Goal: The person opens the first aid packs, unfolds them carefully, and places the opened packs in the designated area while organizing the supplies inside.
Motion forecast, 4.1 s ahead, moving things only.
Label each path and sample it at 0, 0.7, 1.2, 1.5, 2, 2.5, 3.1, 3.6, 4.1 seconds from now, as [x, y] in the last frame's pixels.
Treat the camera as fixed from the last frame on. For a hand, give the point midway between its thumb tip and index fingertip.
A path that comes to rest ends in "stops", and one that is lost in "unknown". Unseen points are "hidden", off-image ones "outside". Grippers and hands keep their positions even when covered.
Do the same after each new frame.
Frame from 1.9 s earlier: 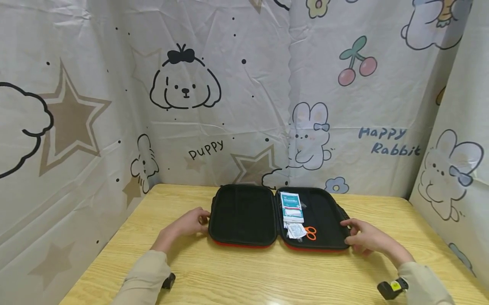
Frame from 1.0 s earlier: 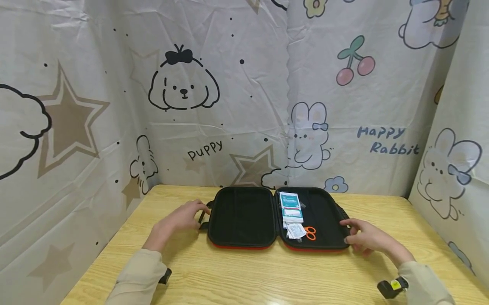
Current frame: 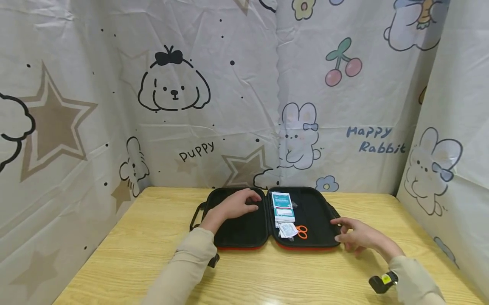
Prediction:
teal and white dressing packet: [283, 207] [283, 206] [282, 202] [273, 197] [254, 197] [233, 198] [216, 208] [214, 219] [217, 225]
left hand: [258, 203] [275, 205] [276, 205] [268, 199] [248, 195] [227, 195] [210, 201] [208, 211] [213, 217]

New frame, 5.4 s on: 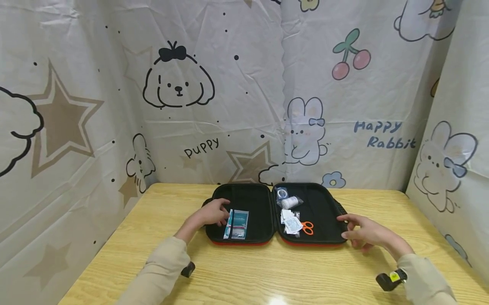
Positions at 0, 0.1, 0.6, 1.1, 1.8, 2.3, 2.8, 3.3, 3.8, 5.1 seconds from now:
teal and white dressing packet: [237, 225] [238, 225] [252, 225] [257, 224] [253, 221] stops
small white wipe sachet: [293, 224] [293, 224] [293, 224] [293, 224] [293, 224] [293, 224] [293, 224] [294, 223] [292, 218] [253, 200]
left hand: [230, 207] [231, 207] [239, 205] [240, 204] [259, 204] [279, 206] [289, 213] [289, 219] [288, 212] [250, 195]

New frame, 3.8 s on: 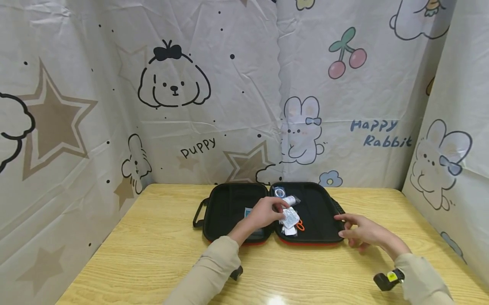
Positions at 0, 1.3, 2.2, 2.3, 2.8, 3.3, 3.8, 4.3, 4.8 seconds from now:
small white wipe sachet: [290, 218] [250, 200] [222, 213] [222, 214] [221, 220] [225, 227] [227, 229] [234, 231] [237, 233]
left hand: [285, 211] [247, 195] [220, 209] [219, 210] [219, 215] [224, 221] [223, 225] [228, 228] [228, 216]

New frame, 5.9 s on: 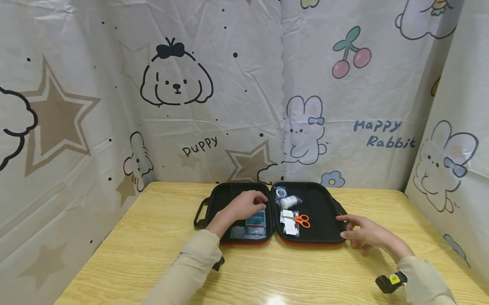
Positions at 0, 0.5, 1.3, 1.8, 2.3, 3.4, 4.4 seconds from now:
small white wipe sachet: [287, 217] [287, 217] [291, 218] [292, 209] [292, 209] [259, 193] [221, 206]
left hand: [265, 202] [279, 203] [285, 214] [286, 203] [286, 205] [253, 190] [216, 201]

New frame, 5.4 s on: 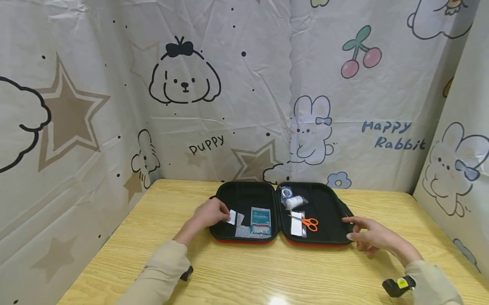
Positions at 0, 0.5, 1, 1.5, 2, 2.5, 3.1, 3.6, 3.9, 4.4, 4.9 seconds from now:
orange-handled scissors: [306, 222] [306, 222] [306, 222] [306, 222] [306, 222] [306, 222] [306, 222] [305, 222] [306, 222] [297, 210] [276, 204]
left hand: [230, 216] [235, 213] [238, 210] [252, 206] [274, 205] [286, 210] [288, 216] [288, 218] [288, 216] [281, 205] [265, 195]

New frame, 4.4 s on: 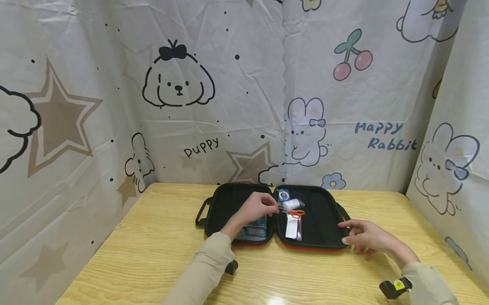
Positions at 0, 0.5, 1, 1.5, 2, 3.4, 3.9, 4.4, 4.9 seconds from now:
orange-handled scissors: [292, 212] [272, 206] [265, 212] [243, 201] [224, 200] [249, 206] [252, 206] [252, 206] hidden
left hand: [276, 207] [260, 197] [253, 203] [232, 195] [215, 193] [235, 199] [234, 198] [250, 202] [274, 207]

